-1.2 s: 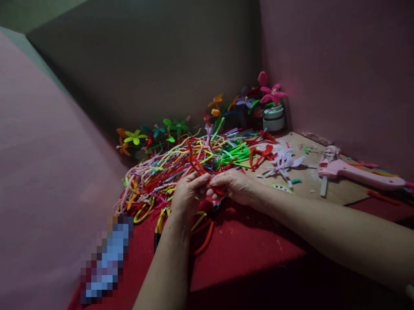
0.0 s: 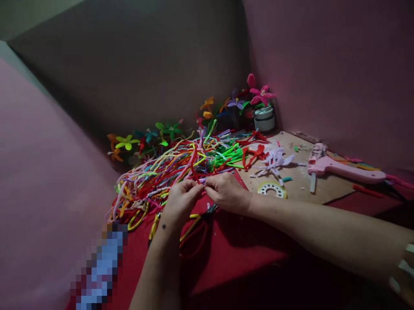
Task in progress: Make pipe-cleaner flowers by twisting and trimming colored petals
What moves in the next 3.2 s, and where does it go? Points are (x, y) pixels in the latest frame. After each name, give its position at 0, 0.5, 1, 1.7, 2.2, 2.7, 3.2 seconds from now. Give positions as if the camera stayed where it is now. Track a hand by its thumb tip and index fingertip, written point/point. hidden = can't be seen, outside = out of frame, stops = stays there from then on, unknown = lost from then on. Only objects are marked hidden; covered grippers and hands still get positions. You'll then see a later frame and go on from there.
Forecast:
red pipe cleaner: (196, 175) (194, 178) (198, 178) (204, 176) (200, 186) (204, 193) (205, 195)
left hand: (204, 187)/(200, 195) (195, 184)/(193, 176) (198, 186)/(198, 192) (200, 185)/(201, 187) (197, 185)/(197, 190) (199, 185)/(200, 188) (201, 184)/(199, 187)
right hand: (207, 188)/(209, 195) (203, 181)/(200, 187) (205, 191)/(207, 199) (205, 186)/(204, 192) (202, 185)/(204, 192) (203, 193)/(205, 198) (203, 191)/(204, 198)

